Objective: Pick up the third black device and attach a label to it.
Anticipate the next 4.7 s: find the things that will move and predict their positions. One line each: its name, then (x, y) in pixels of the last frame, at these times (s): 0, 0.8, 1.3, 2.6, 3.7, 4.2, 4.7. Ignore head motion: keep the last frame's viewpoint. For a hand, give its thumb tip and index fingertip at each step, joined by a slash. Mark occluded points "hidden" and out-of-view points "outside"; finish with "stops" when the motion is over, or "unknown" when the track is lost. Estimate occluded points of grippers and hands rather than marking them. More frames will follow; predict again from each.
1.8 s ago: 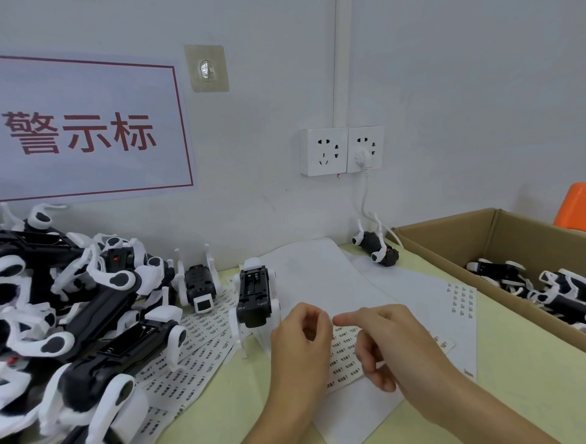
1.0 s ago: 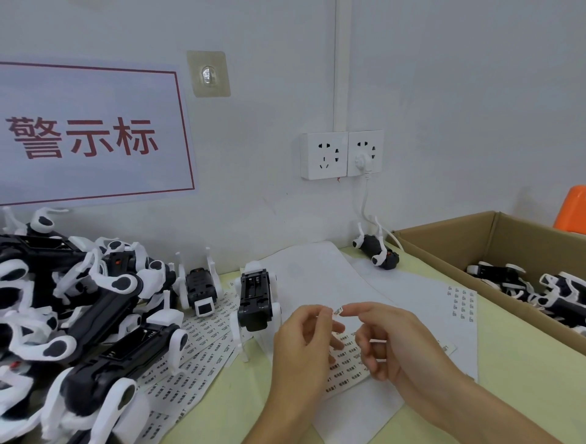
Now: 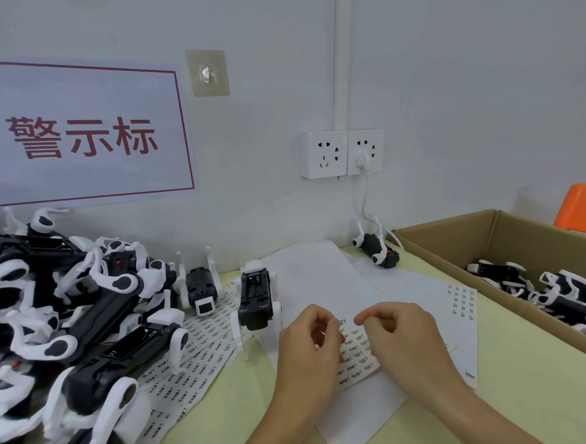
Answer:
black and white robot dog toy: (255, 299) (255, 299) (255, 299) (331, 293) (345, 344) (342, 332) (338, 331)
small white printed label: (342, 321) (343, 325) (356, 307) hidden (359, 277) (394, 260) (354, 316)
left hand: (333, 319)/(339, 330) (324, 320)/(345, 336) (343, 328)/(361, 317) (331, 286)/(361, 282) (369, 354)/(355, 315) (364, 338)/(344, 274) (357, 336)/(342, 273)
right hand: (367, 319)/(348, 324) (347, 320)/(346, 331) (361, 305)/(354, 310) (330, 331)/(381, 258) (358, 279)/(354, 282) (389, 264)/(392, 272) (357, 311)/(365, 323)

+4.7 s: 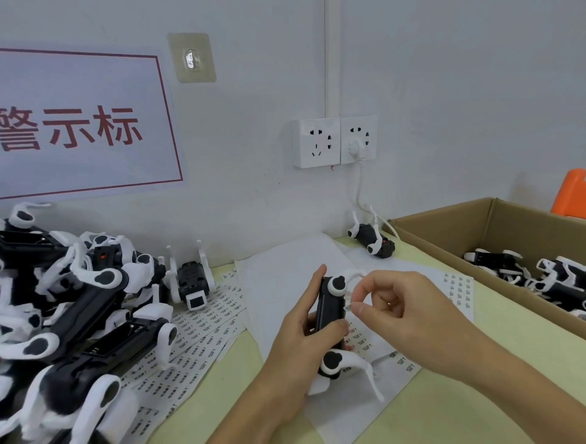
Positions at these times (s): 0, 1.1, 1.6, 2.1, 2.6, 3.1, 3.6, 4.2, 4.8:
left hand: (351, 327)/(335, 263) (345, 317)/(337, 263) (344, 319)/(338, 262) (345, 318)/(337, 262) (345, 314)/(337, 262) (341, 309)/(338, 266) (345, 310)/(341, 266) (345, 314)/(347, 269) (346, 315)/(348, 267)
right hand: (350, 301)/(358, 313) (348, 305)/(353, 319) (348, 304)/(353, 317) (345, 306)/(348, 316) (345, 308)/(348, 313) (343, 308)/(346, 313) (341, 314)/(345, 314) (348, 310)/(346, 310) (343, 307)/(355, 307)

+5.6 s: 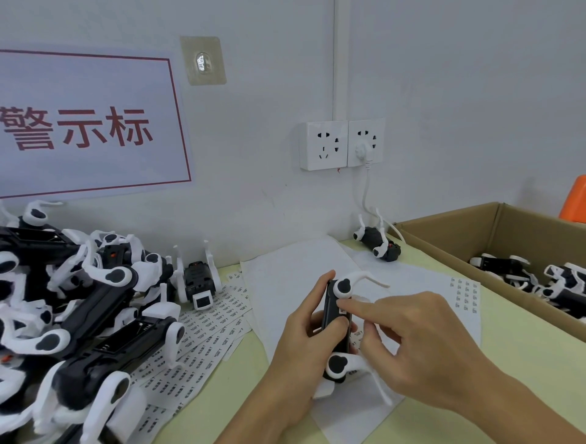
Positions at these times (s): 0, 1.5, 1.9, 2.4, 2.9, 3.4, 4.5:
black and white robot dog toy: (336, 325) (327, 323) (335, 326) (349, 335) (344, 289) (343, 292) (338, 281)
small white printed label: hidden (330, 301) (340, 305) (360, 317) (366, 282) hidden (349, 293)
left hand: (348, 323)/(342, 267) (336, 321)/(333, 270) (346, 324)/(341, 272) (360, 330)/(359, 310) (311, 292)/(315, 291) (309, 287)/(316, 288) (299, 282)/(314, 285)
right hand: (362, 327)/(332, 315) (374, 330)/(325, 306) (384, 310)/(346, 309) (353, 292)/(343, 284) (373, 270)/(366, 276) (372, 286)/(353, 302) (358, 304)/(368, 272)

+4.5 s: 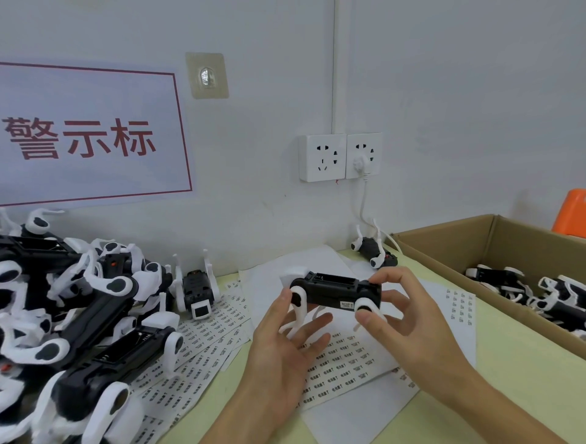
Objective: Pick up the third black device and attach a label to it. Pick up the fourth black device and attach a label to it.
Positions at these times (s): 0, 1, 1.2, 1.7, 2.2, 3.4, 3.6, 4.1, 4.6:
black and white robot dog toy: (336, 293) (344, 309) (374, 288) (561, 302) hidden hidden hidden hidden hidden
black and white robot dog toy: (198, 290) (198, 290) (198, 290) (198, 290) (198, 290) (198, 290) (198, 290) (196, 288) (232, 287)
white label sheet: (319, 320) (319, 320) (319, 320) (319, 320) (319, 320) (314, 333) stops
left hand: (298, 293)/(312, 296) (318, 312)/(307, 289) (319, 310)/(309, 289) (317, 312)/(315, 293) (319, 319)/(341, 312) (231, 311)/(224, 282) (225, 322)/(216, 293) (224, 319)/(214, 295) (234, 306)/(232, 287)
right hand: (355, 316)/(365, 284) (368, 294)/(351, 312) (400, 277)/(381, 290) (472, 284)/(466, 278) (421, 314)/(405, 306) (362, 340)/(345, 333) stops

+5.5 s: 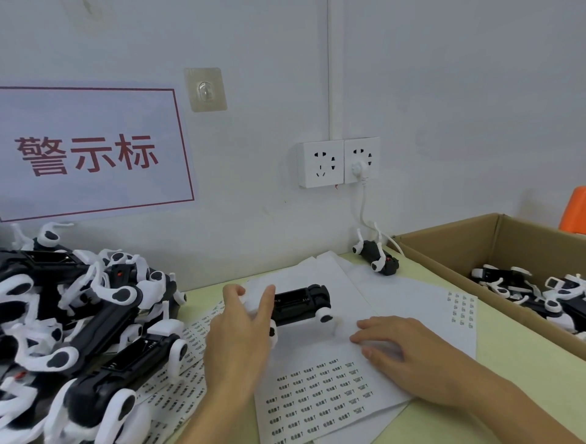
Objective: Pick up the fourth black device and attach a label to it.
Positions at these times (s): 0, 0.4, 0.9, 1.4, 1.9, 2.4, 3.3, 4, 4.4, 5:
white label sheet: (314, 340) (314, 340) (327, 334) (315, 336) (322, 340) (321, 339) (317, 339) (318, 339) (317, 338) (324, 339)
left hand: (265, 282)/(246, 291) (384, 386)/(369, 352) (379, 385)/(362, 350) (365, 361)/(347, 343) (337, 344)/(338, 356) (342, 355)/(348, 369) (342, 365)/(348, 379) (360, 360)/(352, 375) (358, 361)/(350, 374) (330, 352)/(341, 365)
right hand: (361, 345)/(345, 339) (365, 338)/(350, 325) (410, 300)/(436, 337) (337, 349)/(340, 376) (376, 389)/(364, 385) (364, 382)/(359, 378) (352, 375)/(352, 381) (355, 373)/(348, 379) (361, 369)/(350, 378) (401, 306)/(411, 326)

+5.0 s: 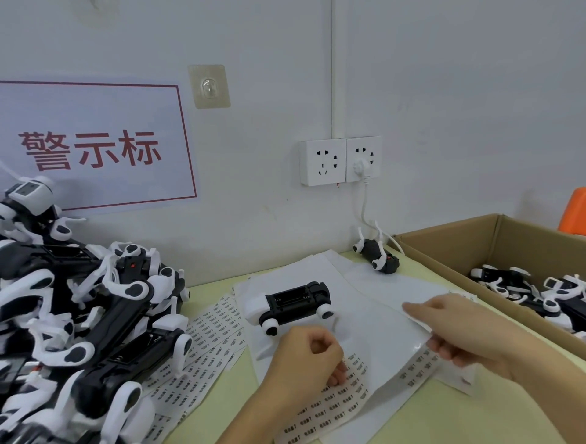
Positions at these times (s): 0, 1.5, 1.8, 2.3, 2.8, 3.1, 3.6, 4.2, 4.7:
black and white robot dog toy: (294, 303) (294, 303) (294, 303) (294, 303) (294, 303) (294, 303) (290, 300) (336, 330) (333, 332)
small white printed label: hidden (336, 317) (339, 322) (337, 322) (342, 326) (353, 316) (348, 321) (362, 295) (358, 300)
left hand: (331, 349)/(342, 361) (325, 316)/(339, 319) (330, 318)/(342, 330) (332, 319)/(344, 329) (334, 322)/(350, 338) (335, 326)/(330, 359) (294, 310)/(281, 275) (356, 335)/(342, 327) (358, 329)/(331, 283)
right hand: (401, 304)/(412, 324) (348, 320)/(330, 322) (353, 321)/(333, 331) (357, 329)/(339, 326) (346, 324)/(343, 333) (359, 316)/(355, 322) (354, 320)/(351, 326) (368, 290)/(368, 307) (363, 300)/(362, 307)

